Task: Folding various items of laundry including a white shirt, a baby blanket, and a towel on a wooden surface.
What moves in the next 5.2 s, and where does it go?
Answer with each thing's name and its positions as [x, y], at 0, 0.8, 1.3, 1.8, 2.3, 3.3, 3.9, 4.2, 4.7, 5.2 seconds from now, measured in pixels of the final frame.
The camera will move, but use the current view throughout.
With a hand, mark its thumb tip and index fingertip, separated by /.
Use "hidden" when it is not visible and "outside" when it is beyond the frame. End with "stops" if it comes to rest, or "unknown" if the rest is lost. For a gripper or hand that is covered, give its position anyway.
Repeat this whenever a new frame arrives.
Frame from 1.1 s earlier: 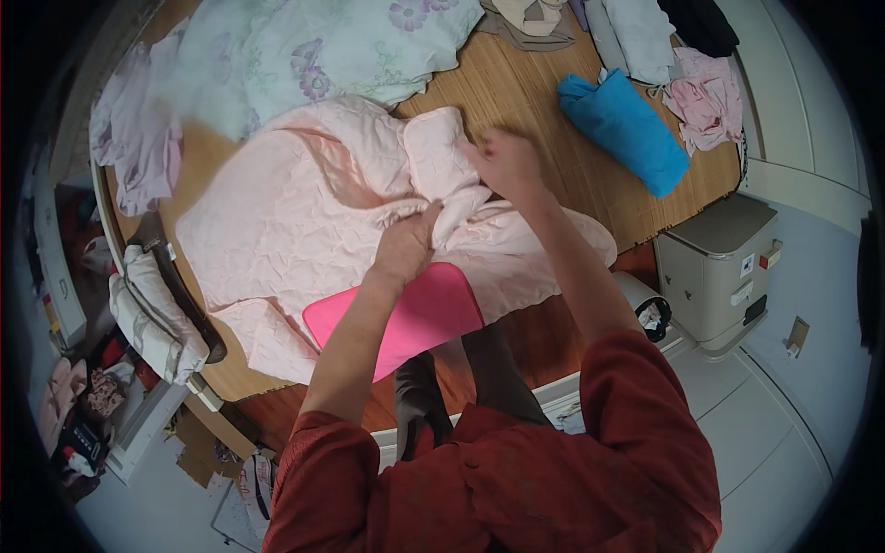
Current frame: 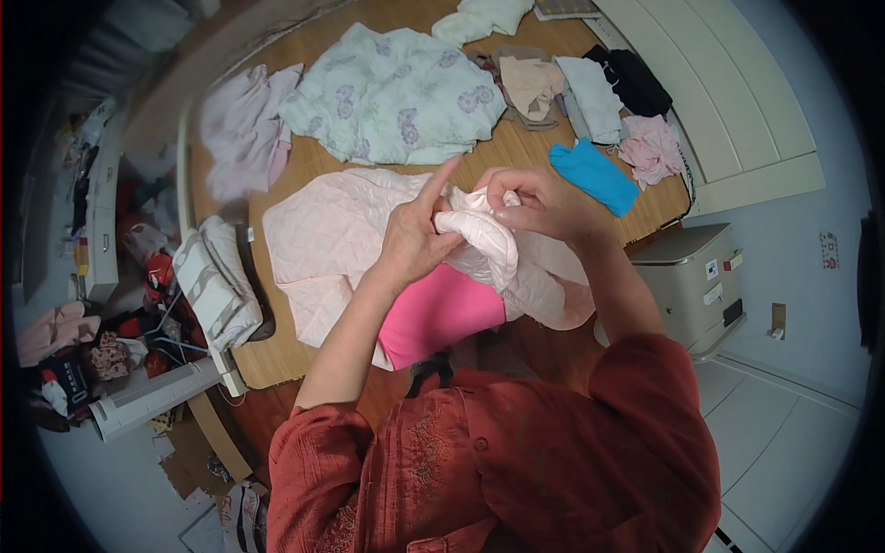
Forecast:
pale pink quilted baby blanket with bright pink patch: [415, 249] [396, 292] [427, 334] [431, 308] [283, 197] [407, 294] [373, 265] [378, 262] [374, 253] [381, 276]
left hand: [459, 232]/[457, 176] [442, 212]/[430, 204] [405, 302]/[402, 279] [333, 263]/[329, 249] [81, 157]/[74, 154] [412, 389]/[410, 374] [323, 398]/[324, 395] [316, 395]/[322, 391] [198, 399]/[207, 381] [212, 383]/[220, 366]
right hand: [499, 220]/[502, 213] [463, 214]/[463, 197] [572, 331]/[557, 304] [703, 249]/[682, 224] unknown

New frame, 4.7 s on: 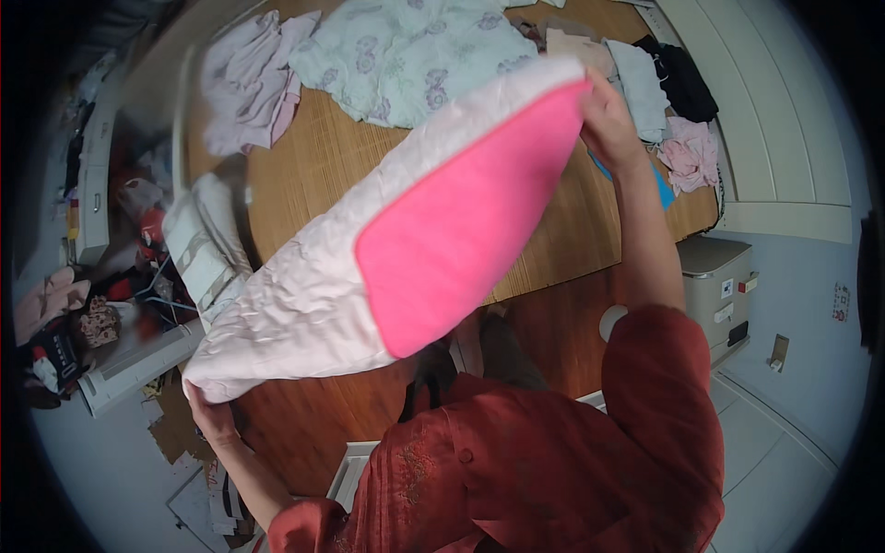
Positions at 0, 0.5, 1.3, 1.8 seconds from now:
pale pink quilted baby blanket with bright pink patch: [394, 242] [399, 266] [434, 286] [402, 274]
left hand: [185, 383]/[195, 362] [200, 364]/[210, 344] [265, 381]/[268, 364] [240, 322]/[248, 313]
right hand: [560, 111]/[540, 92] [567, 134]/[549, 143] [618, 223]/[616, 221] [574, 231]/[575, 234]

